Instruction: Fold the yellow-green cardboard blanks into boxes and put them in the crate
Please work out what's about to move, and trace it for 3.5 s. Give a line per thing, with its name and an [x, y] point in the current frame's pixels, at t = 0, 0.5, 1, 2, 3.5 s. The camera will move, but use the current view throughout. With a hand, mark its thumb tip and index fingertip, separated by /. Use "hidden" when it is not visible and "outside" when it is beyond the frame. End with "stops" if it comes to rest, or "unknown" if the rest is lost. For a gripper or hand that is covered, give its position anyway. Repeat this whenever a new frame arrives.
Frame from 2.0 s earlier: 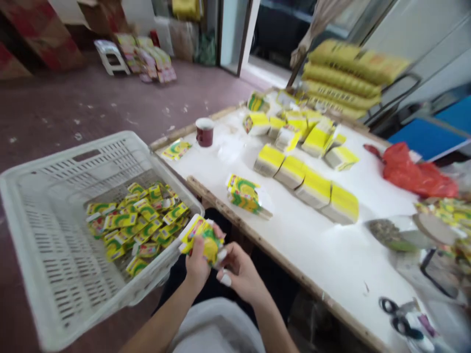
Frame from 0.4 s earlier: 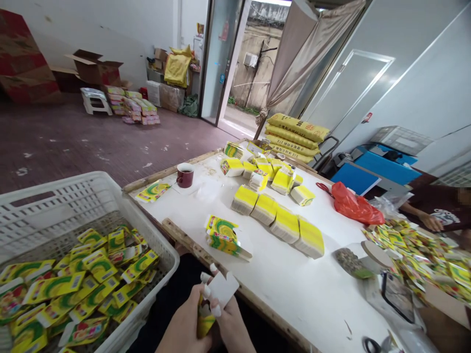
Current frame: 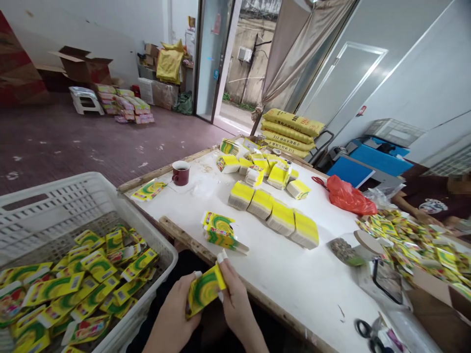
yellow-green cardboard box blank: [222, 227] [222, 227] [222, 227] [226, 223] [285, 277]
white plastic crate: [77, 270] [77, 270] [77, 270] [77, 270] [39, 318]
left hand: [197, 306]/[200, 277] [203, 306]/[200, 277] [206, 311]/[201, 279] [194, 283]/[194, 281] [145, 309]/[133, 313]
right hand: [214, 290]/[212, 263] [215, 302]/[206, 280] [210, 302]/[205, 286] [237, 233]/[239, 231] [272, 295]/[276, 288]

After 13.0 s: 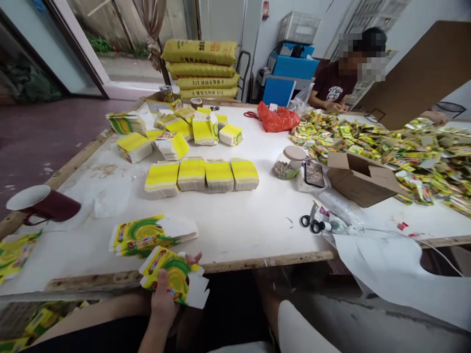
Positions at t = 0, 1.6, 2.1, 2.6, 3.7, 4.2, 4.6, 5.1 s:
yellow-green cardboard box blank: hidden outside [94, 344] [111, 335] [98, 341] [126, 315] [124, 318] [161, 299]

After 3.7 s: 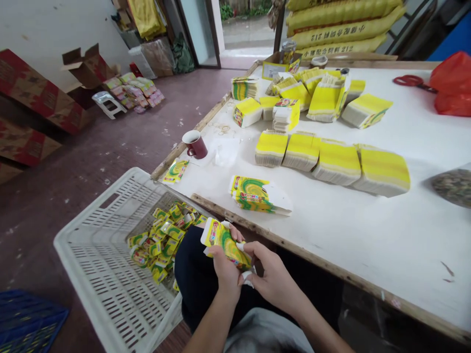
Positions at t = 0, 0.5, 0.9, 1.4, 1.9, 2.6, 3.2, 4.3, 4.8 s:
yellow-green cardboard box blank: [227, 245] [245, 241] [249, 244] [267, 247] [264, 252] [259, 252] hidden hidden hidden
yellow-green cardboard box blank: [256, 191] [256, 191] [256, 191] [256, 191] [256, 191] [256, 191] [253, 189] [218, 247] [235, 241]
left hand: [206, 245]/[235, 240] [235, 234]/[240, 235] [220, 242]/[219, 223] [276, 269]/[256, 234] [267, 271]/[258, 240] [264, 266]/[253, 240] [204, 239]/[215, 225] [206, 244]/[230, 234] [233, 243]/[232, 234]
right hand: [245, 274]/[238, 257] [262, 244]/[260, 246] [276, 246]/[262, 246] [280, 249]/[281, 221] [263, 262]/[254, 233] [268, 264]/[261, 251] [265, 202]/[267, 194] [236, 276]/[246, 260] [249, 256]/[249, 250]

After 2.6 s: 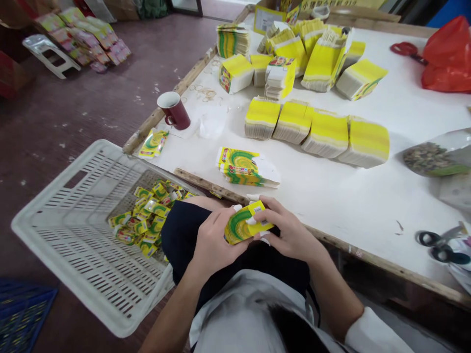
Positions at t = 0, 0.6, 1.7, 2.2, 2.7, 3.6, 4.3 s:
yellow-green cardboard box blank: [245, 163] [241, 162] [205, 219] [223, 213] [245, 224] [244, 230] [215, 229]
left hand: [251, 234]/[241, 211] [189, 213]/[201, 198] [192, 218]/[218, 207] [221, 215]/[219, 207] [251, 260]/[236, 205] [245, 240]/[233, 206] [202, 223]/[207, 215]
right hand: [256, 232]/[249, 221] [253, 175]/[255, 167] [224, 245]/[234, 230] [237, 226]/[237, 221] [260, 229]/[250, 238] [246, 232]/[236, 211] [231, 242]/[230, 208]

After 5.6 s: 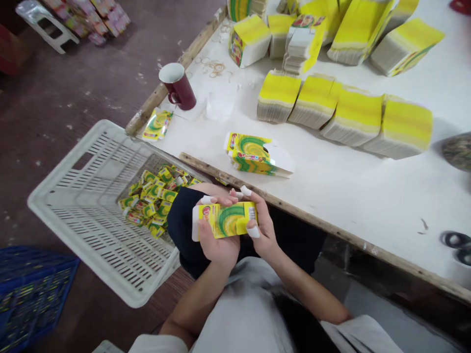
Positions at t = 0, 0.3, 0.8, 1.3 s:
yellow-green cardboard box blank: [224, 220] [223, 218] [130, 208] hidden
left hand: [202, 222]/[219, 208] [192, 224]/[213, 206] [54, 280]/[117, 205] [188, 199]/[205, 190]
right hand: [246, 219]/[242, 194] [250, 208]/[246, 186] [258, 180]/[258, 162] [262, 161]/[265, 153]

